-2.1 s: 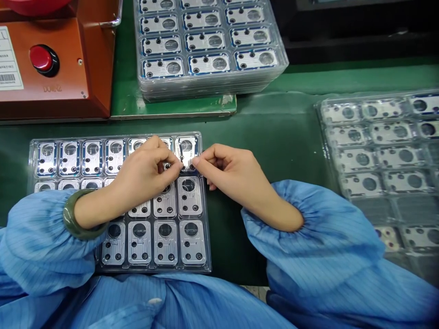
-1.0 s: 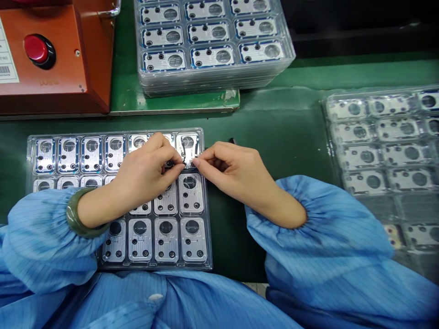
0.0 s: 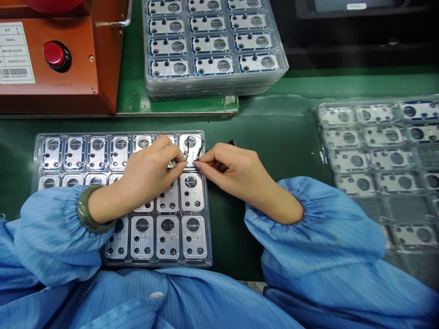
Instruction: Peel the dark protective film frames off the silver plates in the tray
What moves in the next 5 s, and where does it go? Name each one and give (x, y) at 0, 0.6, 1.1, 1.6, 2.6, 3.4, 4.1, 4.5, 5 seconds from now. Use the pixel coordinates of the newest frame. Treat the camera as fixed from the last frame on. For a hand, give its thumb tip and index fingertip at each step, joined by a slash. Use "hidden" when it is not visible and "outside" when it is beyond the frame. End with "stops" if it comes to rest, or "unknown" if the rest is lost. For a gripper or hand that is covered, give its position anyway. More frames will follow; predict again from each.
silver plate with camera holes: (191, 149) (194, 146) (210, 134) (198, 147) (184, 162) (179, 170) (179, 165) (181, 165) (185, 181)
dark blue film frame: (192, 154) (193, 149) (209, 137) (198, 150) (185, 164) (179, 171) (179, 167) (181, 167) (186, 182)
left hand: (180, 162)/(178, 164) (180, 162)/(179, 162) (181, 164)/(180, 132) (188, 166)/(182, 157) (172, 160)/(178, 160) (166, 152)/(171, 164) (167, 147)/(170, 161) (167, 150)/(173, 160) (179, 162)/(177, 176)
right hand: (201, 164)/(202, 169) (199, 162)/(204, 159) (211, 162)/(217, 160) (202, 171)/(206, 170) (192, 180)/(195, 184) (189, 187)/(192, 190) (210, 179)/(201, 162) (189, 180)/(196, 192) (196, 169)/(201, 179)

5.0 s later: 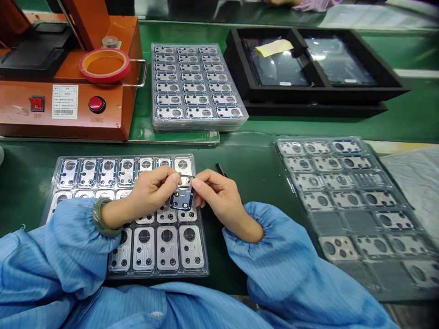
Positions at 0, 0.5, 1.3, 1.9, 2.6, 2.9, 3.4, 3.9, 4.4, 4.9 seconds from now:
silver plate with camera holes: (182, 193) (179, 180) (178, 179) (183, 172) (180, 167) stops
dark blue film frame: (182, 195) (179, 182) (178, 181) (183, 174) (180, 169) stops
white backing strip of film frames: hidden hidden hidden hidden hidden outside (25, 240) (18, 244) outside outside
left hand: (178, 176)/(176, 188) (173, 168)/(176, 175) (173, 166)/(172, 166) (176, 164)/(178, 160) outside outside (28, 286)/(25, 290) (41, 287)/(36, 288) outside outside
right hand: (191, 181)/(195, 190) (185, 190)/(190, 194) (186, 186)/(191, 192) (189, 192)/(185, 182) (180, 194)/(175, 190) (176, 191)/(175, 183) (177, 191)/(177, 187) (178, 189)/(178, 185) (176, 194)/(176, 188) (177, 194)/(176, 189)

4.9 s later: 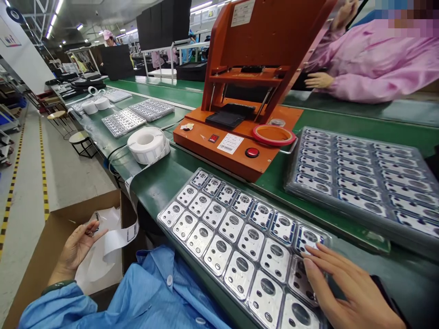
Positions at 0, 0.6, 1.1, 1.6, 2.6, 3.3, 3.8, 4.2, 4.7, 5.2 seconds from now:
dark blue film frame: (95, 226) (165, 200) (285, 257) (307, 264) (343, 290) (318, 287) (313, 289) stops
left hand: (85, 225)/(87, 228) (160, 207)/(155, 204) (277, 260)/(273, 254) (282, 253)/(277, 235) (319, 277)/(309, 281) (304, 283)/(297, 287) (300, 286)/(296, 290) (298, 285)/(296, 291) stops
right hand: (304, 266)/(304, 261) (307, 266)/(306, 260) (305, 278)/(292, 267) (319, 284)/(318, 291) (356, 310)/(348, 322) (328, 301)/(332, 318) (323, 305)/(328, 323) (323, 305)/(329, 324) stops

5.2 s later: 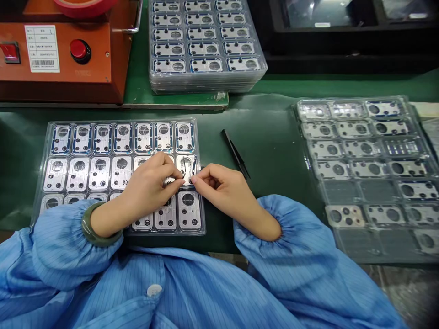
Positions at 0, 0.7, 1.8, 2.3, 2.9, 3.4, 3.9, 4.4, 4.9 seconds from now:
silver plate with camera holes: (187, 170) (187, 170) (201, 151) (195, 158) (190, 165) (187, 169) (184, 172) (180, 173) (180, 171)
dark blue film frame: (188, 171) (188, 173) (203, 157) (196, 160) (191, 167) (188, 171) (185, 175) (180, 176) (179, 174)
left hand: (180, 179)/(181, 180) (178, 180)/(179, 180) (183, 171)/(184, 158) (188, 175)/(183, 171) (184, 167)/(179, 171) (178, 164)/(179, 168) (172, 164)/(181, 164) (167, 158)/(175, 165) (166, 156)/(173, 165)
right hand: (195, 179)/(201, 188) (194, 183)/(199, 187) (207, 172)/(213, 171) (201, 174)/(204, 175) (198, 179)/(202, 182) (195, 185)/(198, 188) (193, 188)/(197, 191) (200, 187)/(195, 191) (223, 191)/(206, 169)

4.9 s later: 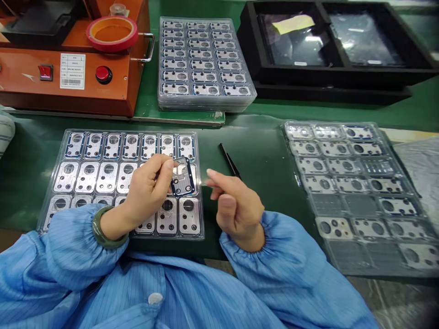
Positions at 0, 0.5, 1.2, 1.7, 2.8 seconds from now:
silver plate with camera holes: (182, 177) (186, 180) (184, 190) (189, 186) (149, 184)
dark blue film frame: (182, 179) (186, 182) (184, 191) (189, 187) (149, 185)
left hand: (172, 163)/(177, 171) (174, 165)/(182, 169) (174, 173)/(175, 175) (182, 175)/(183, 177) (178, 174)/(178, 175)
right hand: (220, 196)/(206, 175) (195, 194)/(201, 204) (195, 200)/(205, 208) (199, 194)/(209, 202) (203, 194)/(199, 195)

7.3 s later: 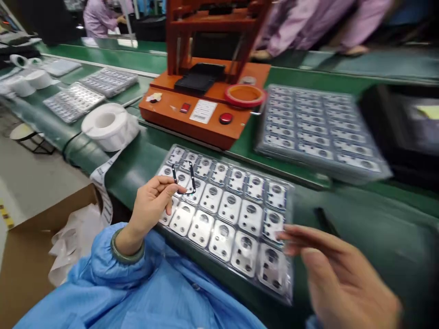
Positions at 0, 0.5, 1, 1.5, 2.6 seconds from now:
dark blue film frame: (184, 179) (253, 221) (273, 223) (261, 222) (263, 224)
left hand: (177, 183)/(173, 183) (242, 222)/(236, 221) (258, 219)/(256, 220) (250, 222)/(249, 225) (252, 224)/(252, 226)
right hand: (288, 242)/(280, 231) (261, 234)/(260, 238) (279, 232)/(277, 241) (267, 233)/(266, 242) (267, 234)/(266, 242)

